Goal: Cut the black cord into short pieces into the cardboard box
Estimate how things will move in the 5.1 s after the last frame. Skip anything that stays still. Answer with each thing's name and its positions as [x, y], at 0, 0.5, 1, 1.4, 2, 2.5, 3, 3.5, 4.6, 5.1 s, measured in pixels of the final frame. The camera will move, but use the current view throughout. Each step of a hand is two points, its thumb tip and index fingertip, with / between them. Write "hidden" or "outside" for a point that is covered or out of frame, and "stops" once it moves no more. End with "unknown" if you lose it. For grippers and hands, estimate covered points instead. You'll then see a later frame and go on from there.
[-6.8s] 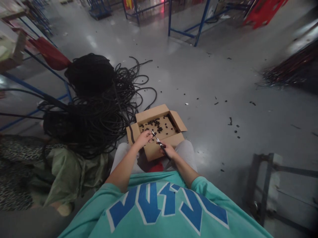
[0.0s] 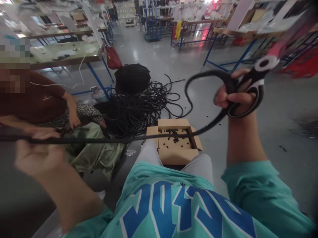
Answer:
black-handled scissors: [261, 69] [162, 137] [184, 147] [184, 152] [185, 152] [185, 149] [186, 146] stops
length of black cord: [134, 139] [124, 188] [123, 170] [122, 153] [123, 151] [128, 145] [134, 136] [141, 131] [141, 135] [141, 134]
right hand: [239, 86]/[233, 79] [161, 142]/[161, 136] [180, 153]/[178, 149] [181, 164]/[180, 147] [183, 164]/[181, 146] [185, 159]/[181, 148] [187, 153]/[181, 146] [185, 150]/[180, 142] stops

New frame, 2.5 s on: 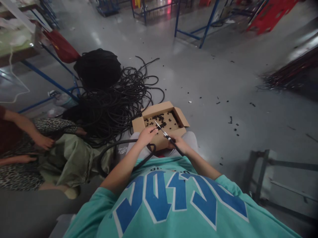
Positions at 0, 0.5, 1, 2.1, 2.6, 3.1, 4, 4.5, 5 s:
black-handled scissors: [167, 136] [168, 132] stops
length of black cord: [102, 154] [109, 141] [115, 133] [118, 136] [118, 136] [119, 138] [118, 137] stops
left hand: [157, 129]/[159, 129] [160, 124]/[160, 124] [161, 122]/[158, 126] [161, 123]/[160, 121] [162, 125]/[161, 124] stops
right hand: [168, 146]/[163, 137] [170, 139]/[164, 133] [168, 137]/[162, 130] [170, 137]/[165, 129] [170, 138]/[164, 130] [170, 138]/[164, 131] [170, 139]/[164, 131] [170, 138]/[165, 129] [169, 139]/[163, 131]

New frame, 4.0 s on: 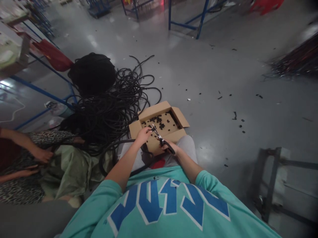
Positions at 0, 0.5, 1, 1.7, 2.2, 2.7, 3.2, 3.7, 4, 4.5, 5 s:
length of black cord: [104, 152] [102, 151] [102, 152] [101, 152] [103, 153] [102, 153] [103, 152] [102, 151] [98, 150] stops

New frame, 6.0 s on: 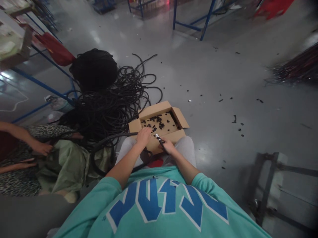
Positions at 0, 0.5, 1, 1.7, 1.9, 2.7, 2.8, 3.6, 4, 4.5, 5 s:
black-handled scissors: [159, 139] [159, 139] [160, 138] [162, 136] [160, 137] [158, 144] [157, 145] [156, 145] [157, 145] [157, 140] [158, 138]
length of black cord: [96, 147] [96, 147] [96, 148] [101, 149] [109, 152] [108, 154] [106, 154] [103, 153] [105, 150] [109, 149] [113, 146]
left hand: [151, 133]/[152, 133] [152, 133]/[152, 132] [152, 134]/[153, 133] [150, 131]/[149, 129] [149, 128]/[148, 127] [151, 136]/[150, 137] [150, 137]/[149, 139] [149, 141]/[148, 137] [150, 139]/[151, 135] [150, 134]/[151, 132] [151, 131]/[152, 130]
right hand: [158, 147]/[156, 138] [159, 146]/[155, 139] [160, 147]/[157, 138] [161, 143]/[159, 136] [159, 145]/[157, 136] [156, 154]/[156, 142] [154, 156]/[155, 143] [155, 157]/[153, 149] [156, 155]/[153, 145] [156, 149]/[154, 142] [157, 145]/[155, 140]

